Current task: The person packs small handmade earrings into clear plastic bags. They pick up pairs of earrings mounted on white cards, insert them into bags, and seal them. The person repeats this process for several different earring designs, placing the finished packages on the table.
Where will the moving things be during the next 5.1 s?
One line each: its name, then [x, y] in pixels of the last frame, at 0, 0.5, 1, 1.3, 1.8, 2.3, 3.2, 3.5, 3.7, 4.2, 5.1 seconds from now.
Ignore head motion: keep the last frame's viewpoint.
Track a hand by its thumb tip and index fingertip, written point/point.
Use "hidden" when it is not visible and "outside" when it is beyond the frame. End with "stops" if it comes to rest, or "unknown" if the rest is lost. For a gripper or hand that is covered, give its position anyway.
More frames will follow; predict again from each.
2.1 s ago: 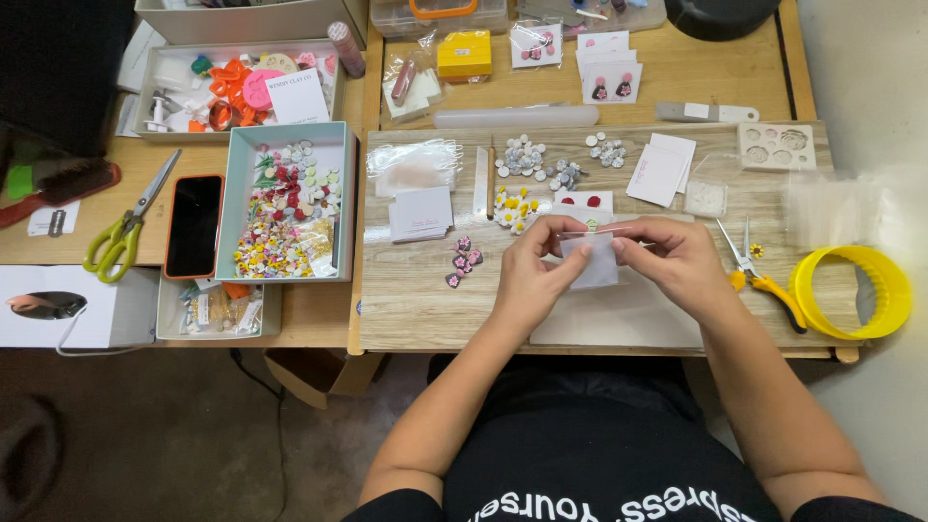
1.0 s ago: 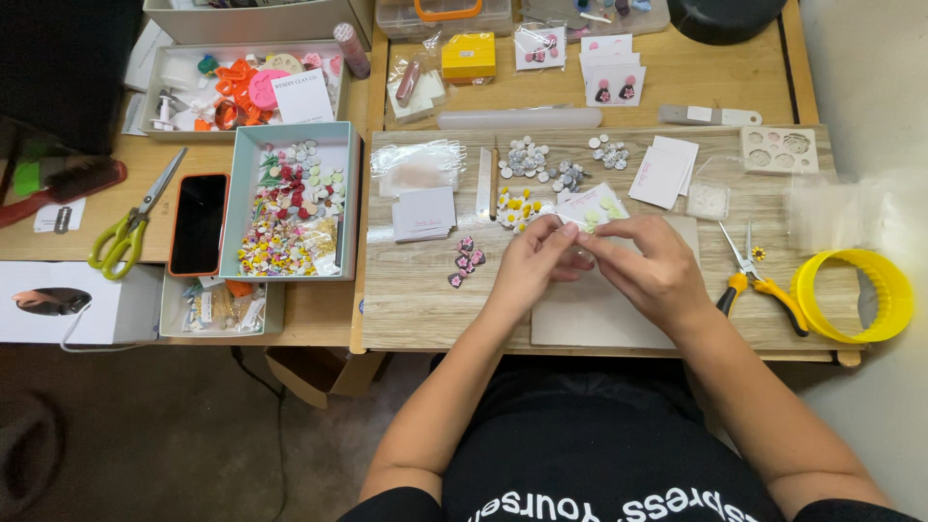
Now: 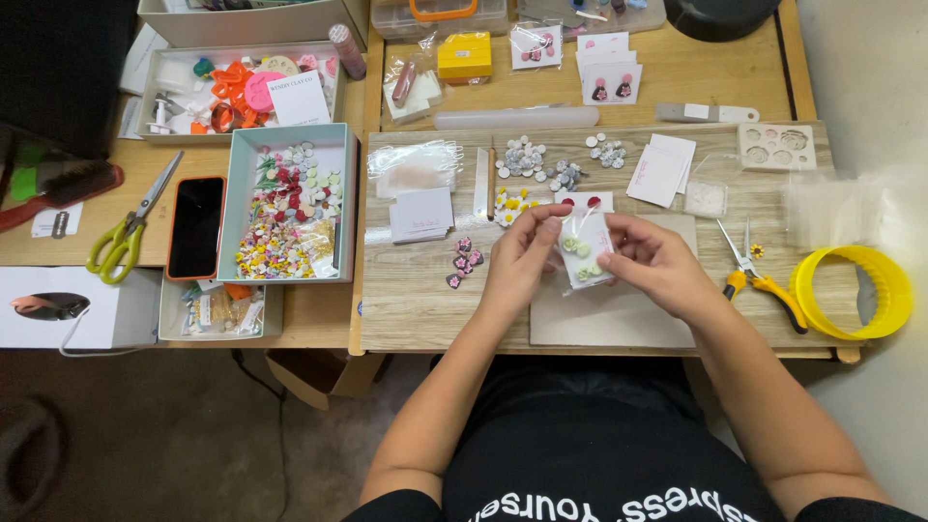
bagged card of green earrings: [584, 249] [595, 220] [598, 219] [590, 215] [590, 218] [578, 225] [542, 54] [540, 57] [538, 57] [539, 42] [532, 53]
left hand: [557, 217]/[568, 208] [563, 228]/[561, 226] [564, 226]/[563, 218] [555, 219]/[553, 216] [556, 223]/[553, 221] [546, 221]/[543, 214] [514, 43]/[514, 43] [504, 56]/[506, 63] [502, 58]/[506, 63] [531, 59]/[520, 21] [560, 229]/[542, 206]
right hand: [599, 262]/[595, 220] [607, 237]/[611, 223] [621, 227]/[618, 225] [616, 230]/[610, 224] [623, 221]/[621, 203] [612, 221]/[611, 211] [572, 37]/[574, 38] [566, 39]/[567, 49] [566, 43]/[565, 51] [571, 57]/[569, 51] [601, 241]/[600, 206]

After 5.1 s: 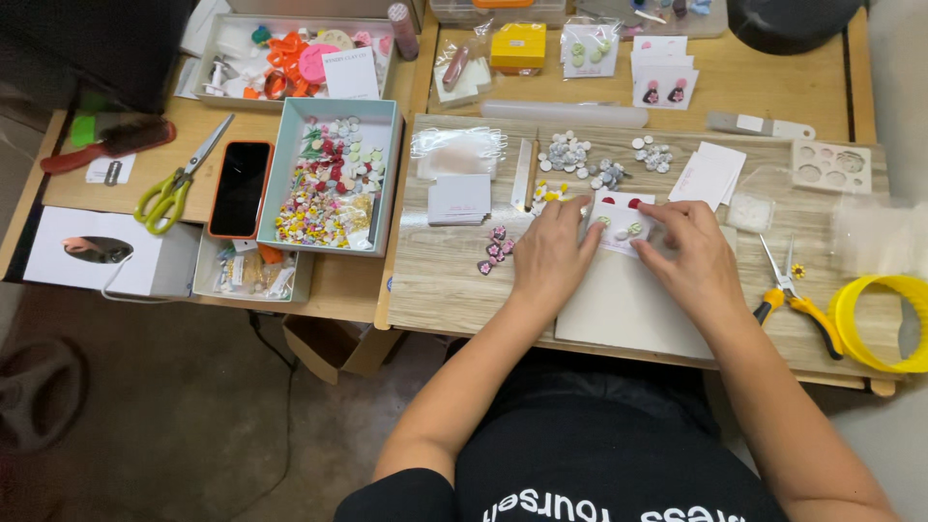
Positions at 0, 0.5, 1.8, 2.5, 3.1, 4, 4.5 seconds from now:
left hand: [599, 226]/[584, 201] [600, 231]/[587, 214] [600, 225]/[597, 221] [591, 221]/[592, 223] [590, 223]/[595, 222] [587, 222]/[597, 214] [585, 221]/[595, 214]

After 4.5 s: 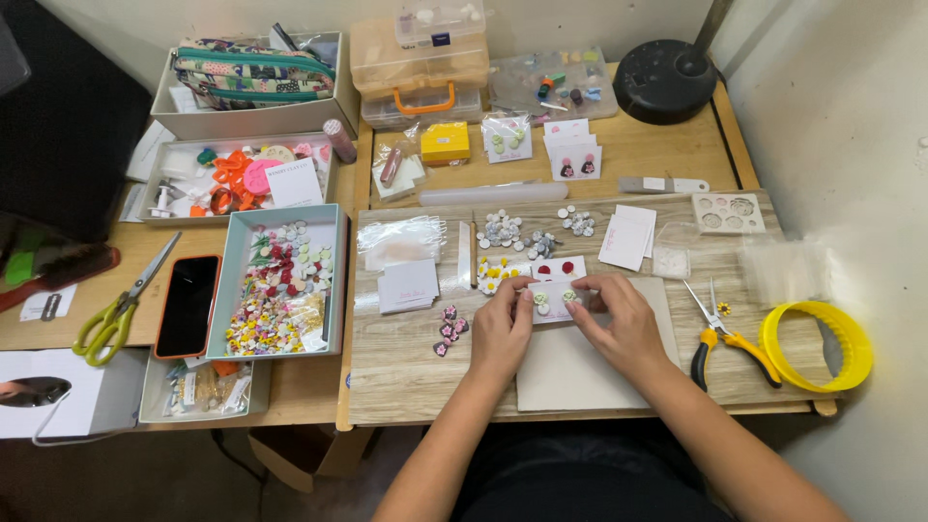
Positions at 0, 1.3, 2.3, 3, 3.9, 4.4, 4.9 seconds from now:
white card with green and white earrings: [554, 302] [779, 277] [675, 285] [557, 313] stops
small clear plastic bag: hidden hidden [700, 245] [580, 269] [563, 292] stops
left hand: [524, 293]/[532, 285] [654, 272]/[662, 270] [579, 284]/[590, 273] [517, 286]/[518, 281] [564, 268]/[562, 268] [564, 273]/[563, 276] [567, 270]/[569, 273]
right hand: [570, 304]/[576, 287] [789, 276]/[809, 249] [712, 252]/[734, 218] [592, 268]/[594, 251] [577, 283]/[581, 262] [577, 277]/[574, 262] [582, 272]/[583, 271]

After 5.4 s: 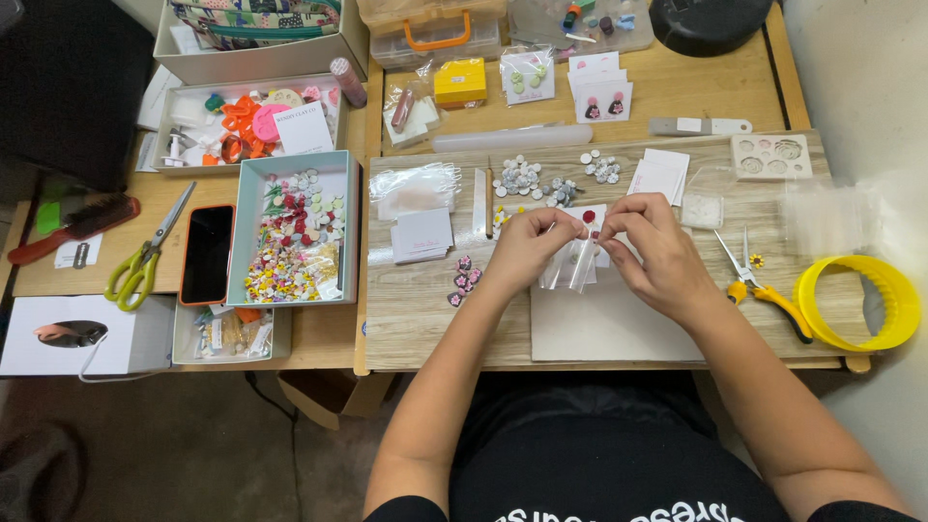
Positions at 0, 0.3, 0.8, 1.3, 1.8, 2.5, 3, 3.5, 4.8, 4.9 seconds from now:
white card with green and white earrings: [570, 268] [570, 268] [570, 268] [570, 268] [570, 268] [570, 268] [570, 268] [570, 268] [627, 231] [630, 221]
small clear plastic bag: [576, 262] [579, 273] [583, 276] [587, 266] [586, 273] [580, 278] [596, 260] [567, 253] [570, 288] [571, 288]
left hand: [580, 224]/[586, 228] [585, 240]/[589, 247] [587, 252]/[581, 246] [586, 242]/[581, 243] [573, 233]/[571, 233] [571, 244]/[567, 240] [620, 297]/[600, 234] [559, 238]/[556, 237] [580, 277]/[571, 273] [583, 279]/[571, 277]
right hand: [608, 237]/[607, 236] [615, 254]/[611, 255] [614, 247]/[617, 239] [599, 249]/[622, 228] [609, 244]/[609, 252] [618, 260]/[626, 276] [626, 239]/[627, 255] [588, 280]/[593, 257] [647, 240]/[654, 219] [651, 231]/[658, 208]

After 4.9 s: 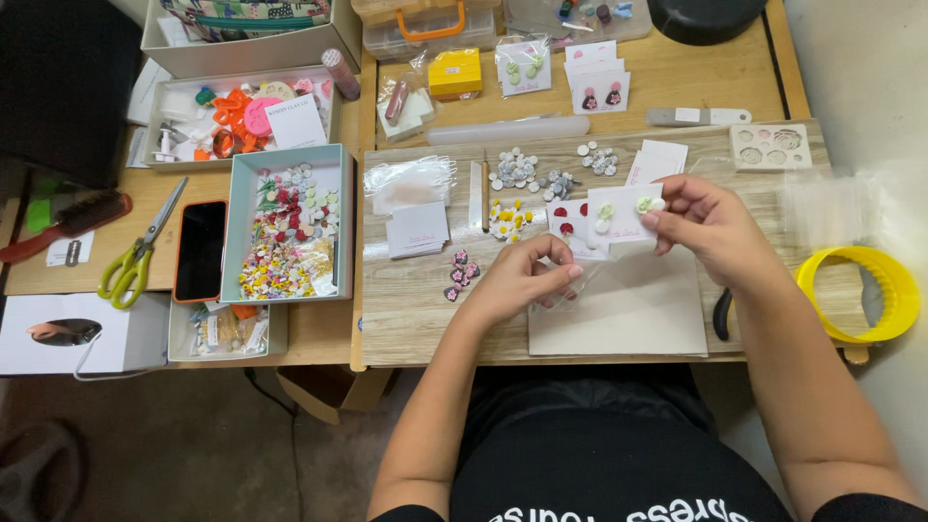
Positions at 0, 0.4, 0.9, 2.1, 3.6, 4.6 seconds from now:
white card with green and white earrings: [625, 213] [615, 230] [605, 247] [591, 255] [600, 238] [596, 235]
small clear plastic bag: [567, 281] [568, 286] [568, 286] [563, 295] [577, 250] [575, 252]
left hand: [579, 272]/[566, 270] [585, 272]/[571, 272] [584, 270]/[567, 273] [593, 287]/[566, 241] [592, 271]/[571, 212] [599, 269]/[568, 210]
right hand: [648, 223]/[655, 199] [637, 234]/[634, 215] [632, 248]/[622, 236] [606, 261]/[595, 234] [609, 248]/[602, 237] [620, 229]/[619, 220]

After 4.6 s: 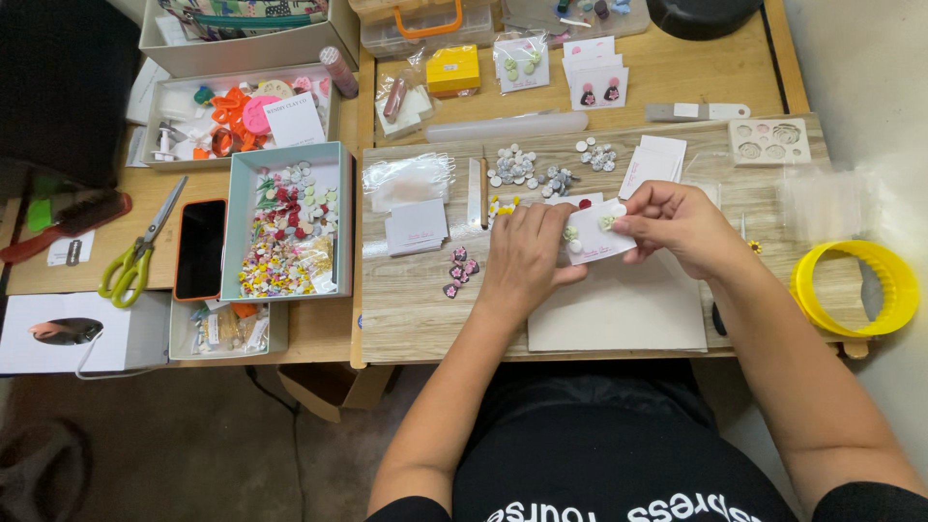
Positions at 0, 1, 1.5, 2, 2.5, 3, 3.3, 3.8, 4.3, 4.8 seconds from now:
white card with green and white earrings: [597, 232] [574, 220] [577, 223] [586, 223] [585, 221] [584, 229] [580, 235] [580, 231] [582, 227] [585, 238]
small clear plastic bag: [576, 249] [563, 272] [566, 272] [574, 256] [575, 246] [578, 243] [579, 241] [582, 237] [583, 233] [586, 241]
left hand: [600, 267]/[569, 208] [591, 257]/[591, 241] [592, 258]/[590, 242] [593, 258]/[596, 237] [589, 250]/[592, 241] [596, 250]/[601, 242] [594, 245]/[609, 229] [606, 257]/[573, 202] [602, 250]/[571, 191] [608, 260]/[584, 197]
right hand: [621, 227]/[620, 217] [586, 249]/[578, 231] [585, 249]/[579, 240] [591, 252]/[598, 246] [595, 244]/[606, 181] [599, 239]/[596, 203] [594, 239]/[590, 223] [613, 222]/[606, 204] [610, 250]/[604, 225] [607, 249]/[600, 217]

